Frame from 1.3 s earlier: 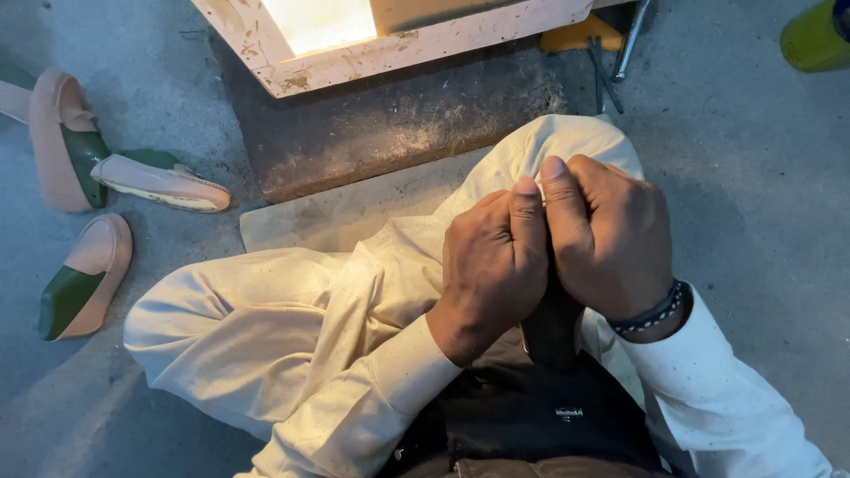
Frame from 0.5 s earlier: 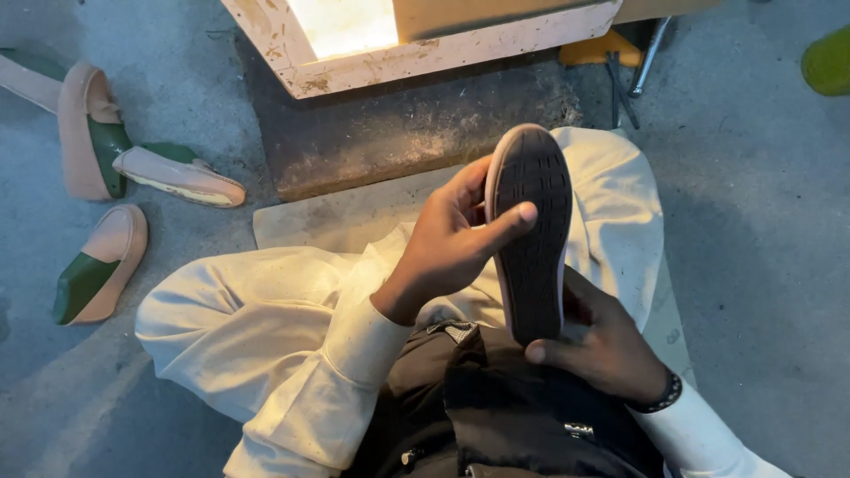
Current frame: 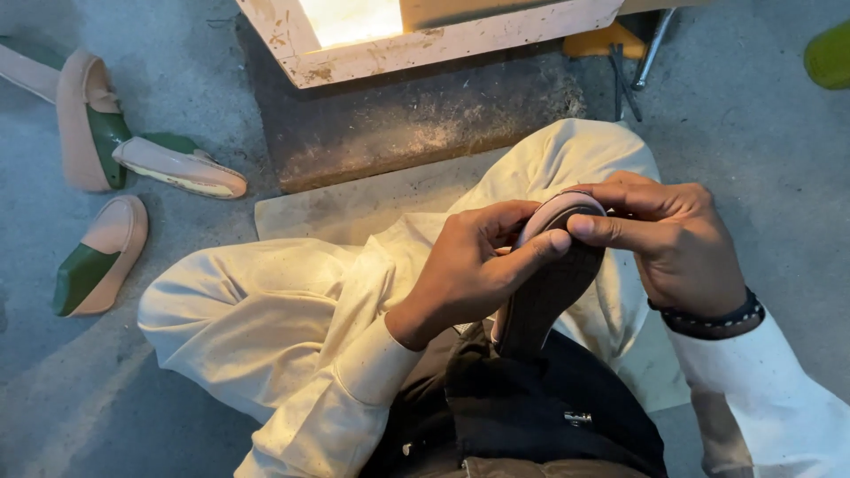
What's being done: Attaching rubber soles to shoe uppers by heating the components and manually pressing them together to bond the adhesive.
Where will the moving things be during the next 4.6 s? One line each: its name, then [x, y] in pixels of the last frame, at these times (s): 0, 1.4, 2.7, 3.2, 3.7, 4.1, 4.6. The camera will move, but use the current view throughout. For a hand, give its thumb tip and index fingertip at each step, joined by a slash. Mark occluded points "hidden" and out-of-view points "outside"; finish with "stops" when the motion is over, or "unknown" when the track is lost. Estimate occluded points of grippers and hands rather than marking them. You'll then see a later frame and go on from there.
pink shoe with black sole: [547, 272] [417, 276] [106, 404] stops
pink shoe upper on green last: [101, 256] [101, 256] [101, 256] [101, 256] [90, 261] [84, 244] [212, 208]
pink shoe upper on green last: [181, 166] [181, 166] [181, 166] [181, 166] [160, 166] [145, 164] [286, 98]
left hand: [564, 239]/[569, 221] [355, 268]/[358, 242] [97, 413]/[131, 413] [46, 277]/[83, 294] [120, 213]/[106, 201] [122, 198]/[55, 184] [149, 162]/[149, 179]
right hand: [574, 222]/[564, 194] [356, 246]/[337, 234] [123, 424]/[110, 431] [95, 272]/[94, 262] [203, 195]/[178, 149] [181, 184]/[160, 137] [298, 59]/[299, 44]

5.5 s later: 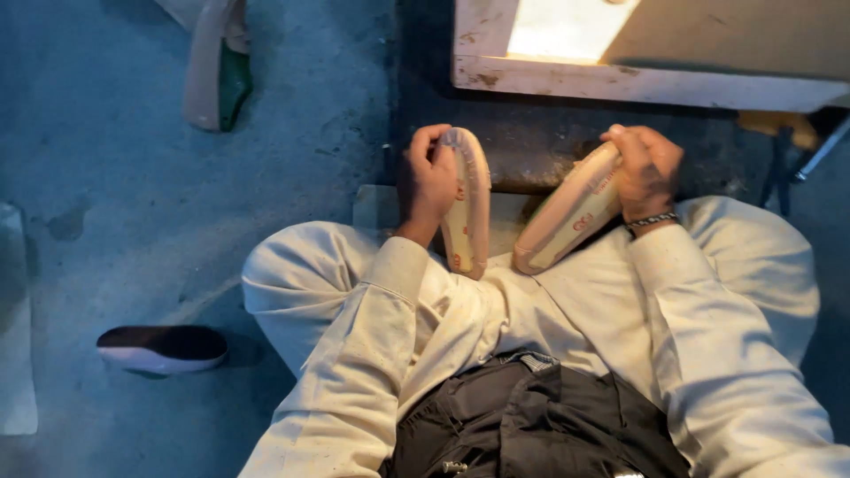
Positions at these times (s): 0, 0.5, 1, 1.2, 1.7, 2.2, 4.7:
pink shoe upper on green last: [464, 202] [445, 210] stops
pink shoe upper on green last: [571, 208] [602, 209] stops
pink shoe upper on green last: [216, 66] [216, 66] [273, 54] [296, 65] [332, 59] [427, 82] [549, 225]
pink shoe upper on green last: [179, 11] [179, 11] [179, 11] [179, 11] [194, 16] [309, 83] [580, 155]
brown heater box cover board: [737, 37] [737, 37] [737, 37] [737, 37] [737, 37] [737, 37] outside
left hand: [444, 140]/[448, 131] [290, 67]/[264, 51] [254, 47]/[226, 39] [205, 28]/[175, 28] [223, 18]/[209, 17] [359, 170]/[307, 144] [636, 206]/[630, 186]
right hand: [609, 128]/[602, 134] [351, 81]/[356, 76] [240, 30]/[264, 46] [251, 75]/[282, 45] [280, 69]/[317, 71] [377, 124]/[421, 95] outside

